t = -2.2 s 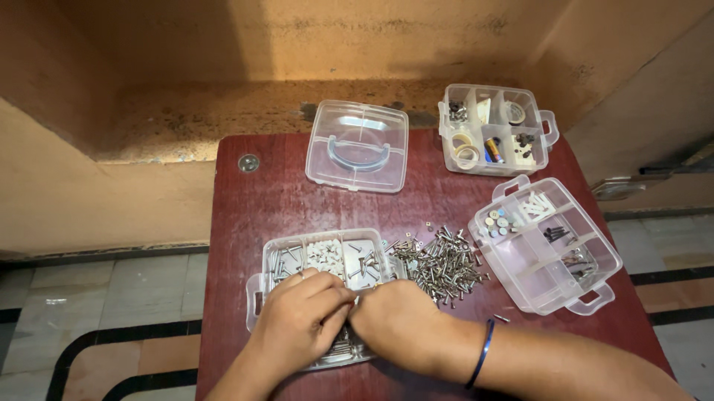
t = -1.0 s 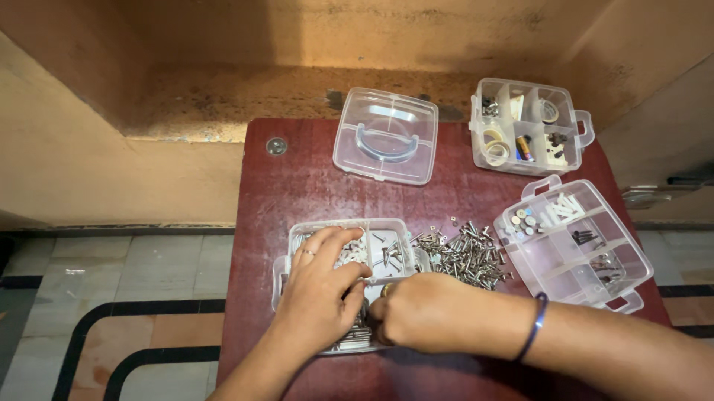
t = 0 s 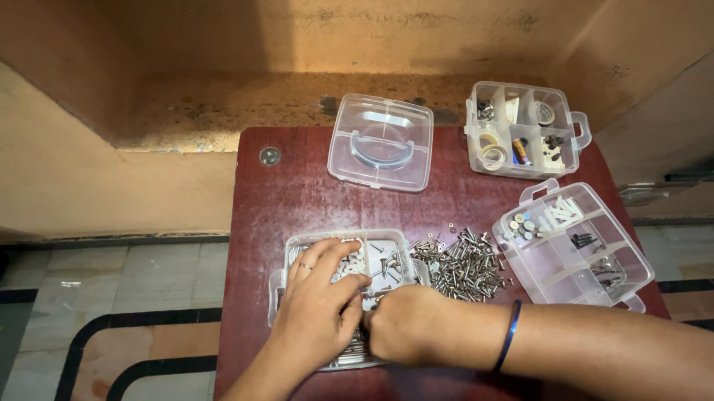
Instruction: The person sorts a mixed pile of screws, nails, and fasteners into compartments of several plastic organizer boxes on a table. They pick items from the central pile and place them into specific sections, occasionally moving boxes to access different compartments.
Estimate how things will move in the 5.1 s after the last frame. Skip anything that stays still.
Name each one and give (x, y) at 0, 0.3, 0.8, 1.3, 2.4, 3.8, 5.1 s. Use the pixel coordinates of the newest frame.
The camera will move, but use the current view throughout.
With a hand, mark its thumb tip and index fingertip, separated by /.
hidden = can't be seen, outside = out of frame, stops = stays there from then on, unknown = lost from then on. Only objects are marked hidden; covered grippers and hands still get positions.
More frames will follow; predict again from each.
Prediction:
clear organizer box with nails and white clips: (347, 296) (347, 296) (347, 296) (347, 296) (354, 297) (325, 271) (328, 275)
left hand: (357, 298)/(364, 282) (357, 299)/(366, 281) (359, 300)/(367, 280) (359, 301)/(369, 281) (361, 298)/(369, 278) (334, 278)/(338, 256) (339, 281)/(347, 258)
right hand: (395, 342)/(403, 338) (387, 338)/(398, 334) (389, 336)/(398, 333) (387, 342)/(396, 336) (531, 221)/(536, 209) (559, 142)/(556, 134) (548, 156)/(556, 136)

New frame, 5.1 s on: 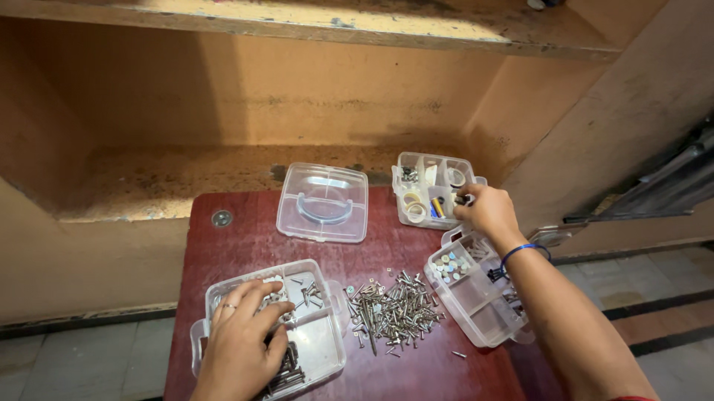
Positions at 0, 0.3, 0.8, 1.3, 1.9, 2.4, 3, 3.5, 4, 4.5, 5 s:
white square socket plate: (462, 208) (462, 208) (462, 208) (462, 208) (462, 208) (462, 208) (462, 208) (467, 209) (463, 182) (310, 334) (308, 338)
right hand: (457, 209)/(461, 194) (458, 210)/(462, 196) (460, 218)/(452, 199) (464, 211)/(463, 195) (467, 209)/(469, 191) (462, 199)/(466, 194) (518, 173)/(509, 176) (465, 202)/(466, 198) (474, 176)/(476, 172) (315, 333)/(317, 319) (307, 340)/(318, 328)

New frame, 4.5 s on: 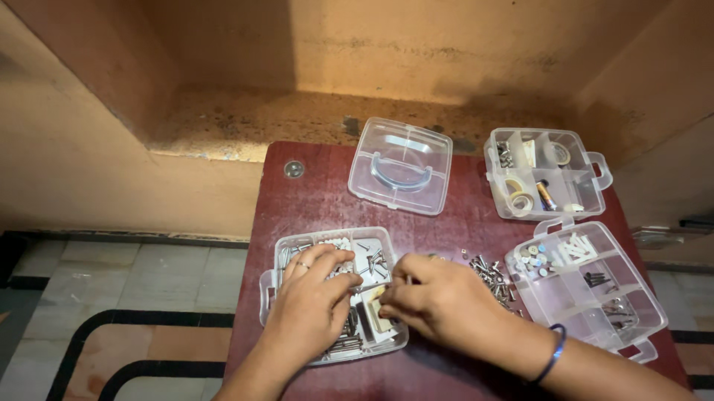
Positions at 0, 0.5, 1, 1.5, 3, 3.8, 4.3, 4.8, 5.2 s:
white square socket plate: (379, 313) (375, 315) (368, 316) (389, 300) (372, 308) stops
left hand: (344, 299)/(355, 282) (343, 298)/(355, 282) (341, 302)/(347, 296) (348, 330)/(342, 323) (358, 330)/(346, 305) (351, 311)/(346, 302) (359, 335)/(348, 310) (358, 338)/(348, 311) (359, 339)/(356, 309)
right hand: (386, 314)/(389, 300) (374, 318)/(387, 307) (372, 318)/(389, 310) (393, 300)/(410, 293) (394, 322)/(380, 300) (394, 346)/(379, 337) (579, 207)/(572, 191) (581, 205)/(572, 200) (576, 201)/(567, 193)

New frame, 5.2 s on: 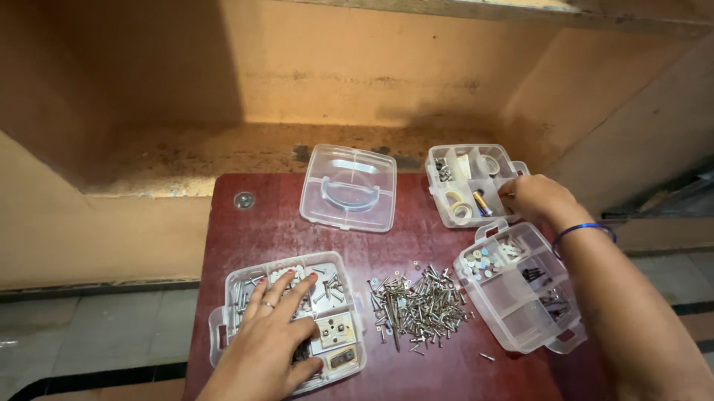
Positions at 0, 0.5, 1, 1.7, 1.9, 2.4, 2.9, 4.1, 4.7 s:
clear organizer box with round caps and wall plugs: (518, 286) (518, 286) (518, 286) (518, 286) (518, 286) (518, 286) (528, 291) (536, 327) (528, 309)
small cream electrical part: hidden (505, 183) (343, 321) (317, 361) stops
white rectangular switch: (463, 166) (463, 166) (463, 166) (463, 166) (463, 166) (463, 166) (463, 166) hidden (303, 273)
left hand: (317, 368)/(312, 337) (317, 366)/(311, 336) (297, 332)/(293, 325) (288, 331)/(300, 311) (293, 325)/(304, 301) (261, 315)/(277, 290) (242, 323)/(265, 293) (491, 204)/(488, 193) (322, 290)/(317, 268)
right hand: (506, 204)/(499, 198) (506, 191)/(506, 174) (353, 326)/(345, 308) (348, 336)/(324, 319) (410, 322)/(394, 301) (561, 255)/(559, 240) (549, 243)/(527, 223) (541, 273)/(532, 264) (520, 262)/(518, 253)

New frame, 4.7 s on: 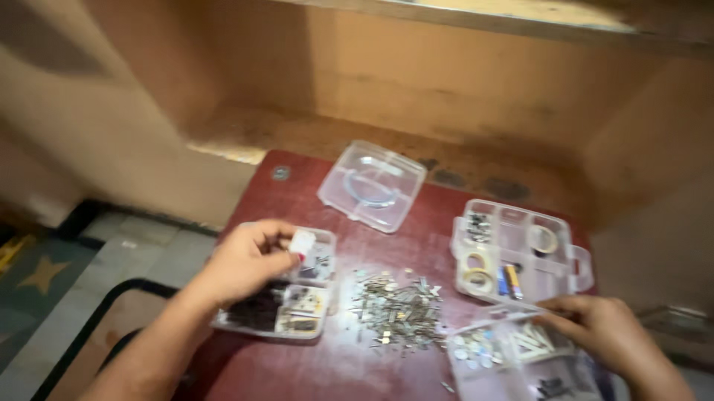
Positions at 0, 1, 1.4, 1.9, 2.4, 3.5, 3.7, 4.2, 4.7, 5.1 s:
clear organizer box with round caps and wall plugs: (530, 373) (525, 369) (524, 389) (527, 393) (529, 390) (532, 391) (529, 392) (533, 376) (529, 376) (530, 383)
white rectangular switch: (301, 243) (295, 313) hidden hidden hidden hidden hidden (302, 318) stops
roll of tape: (543, 239) (543, 239) (543, 239) (545, 254) (541, 259) (540, 253) stops
left hand: (301, 258)/(307, 240) (287, 312)/(294, 306) (323, 306)/(347, 292) (543, 251)/(550, 252) (546, 250)/(545, 248) (550, 259)/(562, 245) (478, 299)/(486, 279) (454, 310)/(473, 281) (453, 308)/(474, 280) (442, 345)/(456, 298)
right hand: (535, 317)/(541, 309) (545, 319)/(550, 312) (538, 326)/(538, 313) (546, 333)/(544, 322) (551, 336)/(547, 323) (552, 334)/(549, 322) (546, 334)/(548, 323) (557, 321)/(544, 299) (551, 317)/(552, 305) (553, 329)/(547, 316)

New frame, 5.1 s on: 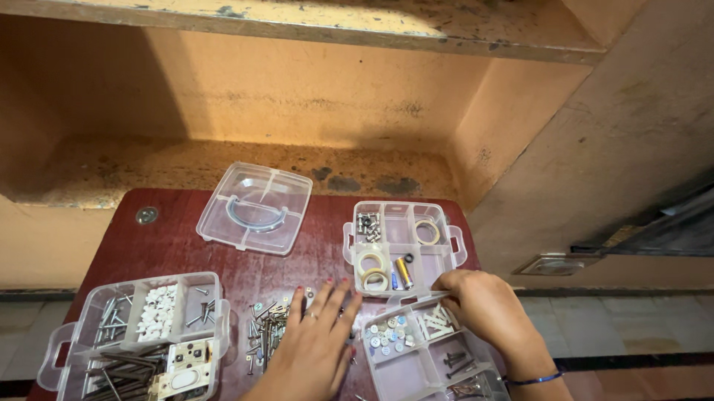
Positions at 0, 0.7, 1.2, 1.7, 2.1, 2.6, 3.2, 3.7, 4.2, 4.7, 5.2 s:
clear organizer box with tape rolls and batteries: (404, 247) (404, 247) (404, 247) (404, 247) (404, 247) (404, 247) (404, 247) (390, 252) (374, 251) (372, 247) (361, 258)
left hand: (351, 349)/(355, 299) (349, 379)/(347, 363) (358, 390)/(354, 377) (355, 387)/(359, 360) (351, 378)/(364, 353) (356, 388)/(359, 365) (356, 384)/(364, 360) (356, 386)/(361, 363) (356, 381)/(361, 357) (359, 383)/(361, 359) (358, 375)/(355, 355)
right hand: (444, 301)/(437, 290) (442, 307)/(437, 291) (440, 300)/(437, 278) (458, 294)/(458, 286) (456, 298)/(457, 287) (409, 279)/(415, 263) (386, 233)/(383, 225) (349, 251)/(340, 240) (384, 249)/(380, 258) (362, 308)/(367, 297) (377, 258)/(376, 252)

